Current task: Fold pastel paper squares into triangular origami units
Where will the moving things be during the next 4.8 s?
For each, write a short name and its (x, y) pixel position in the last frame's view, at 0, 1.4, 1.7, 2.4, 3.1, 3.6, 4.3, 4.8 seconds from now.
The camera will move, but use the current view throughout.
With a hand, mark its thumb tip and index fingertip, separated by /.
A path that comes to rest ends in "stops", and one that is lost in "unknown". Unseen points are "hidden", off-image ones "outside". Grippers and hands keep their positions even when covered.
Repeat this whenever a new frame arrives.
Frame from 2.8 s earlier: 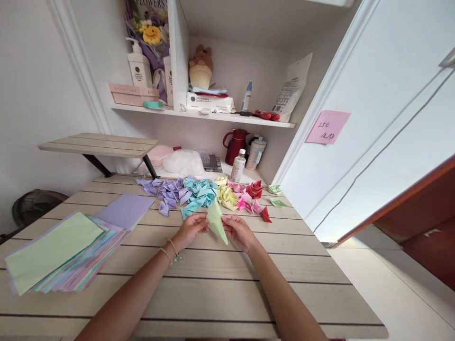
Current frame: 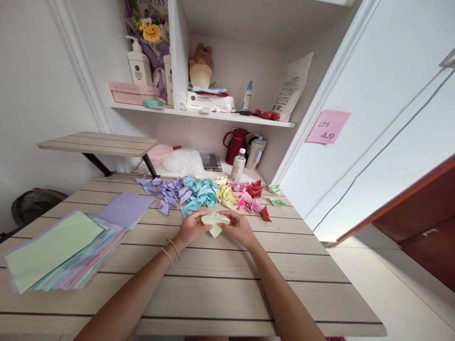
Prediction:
left hand: (212, 228)/(211, 215) (212, 225)/(209, 224) (211, 222)/(209, 221) (209, 221)/(208, 219) (209, 219)/(209, 219) (208, 218)/(207, 217) stops

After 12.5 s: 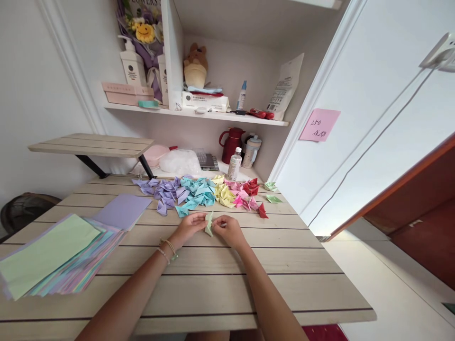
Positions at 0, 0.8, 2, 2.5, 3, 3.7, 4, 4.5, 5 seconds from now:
light green folded origami paper: (209, 224) (206, 216) (268, 188) stops
light green paper square: (49, 252) (49, 252) (49, 252) (57, 251) (214, 225) (217, 216) (212, 209) (213, 211) (208, 209)
left hand: (209, 223)/(208, 216) (204, 215)/(201, 211) (210, 219)/(208, 216) (210, 222)/(209, 217) unknown
right hand: (214, 226)/(213, 227) (211, 225)/(211, 220) (190, 206)/(185, 199) (96, 234)/(96, 226) (226, 214)/(225, 214) (225, 226)/(221, 219) (224, 216)/(221, 220) (221, 218)/(224, 205) (216, 231)/(212, 213)

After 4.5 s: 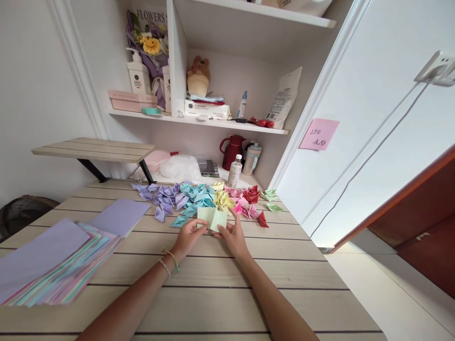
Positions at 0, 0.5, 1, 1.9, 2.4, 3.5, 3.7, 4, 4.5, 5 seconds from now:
light green paper square: (212, 219) (207, 216) (206, 217) (214, 222) (212, 223) (214, 229) (214, 229) (213, 229) (213, 230) (216, 241)
right hand: (220, 226)/(224, 213) (215, 239)/(211, 220) (219, 229)/(220, 225) (218, 234)/(216, 225) (220, 227)/(219, 218) (221, 229)/(222, 227) (221, 230)/(216, 224) (220, 229)/(215, 225) (217, 231)/(218, 226) (220, 235)/(219, 230)

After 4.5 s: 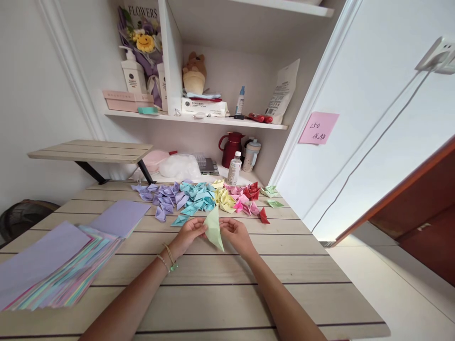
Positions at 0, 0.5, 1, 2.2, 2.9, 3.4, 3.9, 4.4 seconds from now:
light green paper square: (213, 228) (217, 239) (208, 241) (207, 224) (212, 228) (210, 229) (213, 233) (213, 231)
right hand: (218, 229)/(218, 224) (221, 233)/(220, 228) (217, 236)/(217, 236) (216, 230)/(212, 227) (220, 232)/(215, 222) (214, 232)/(214, 233) (216, 230)/(217, 227) (220, 226)/(217, 227)

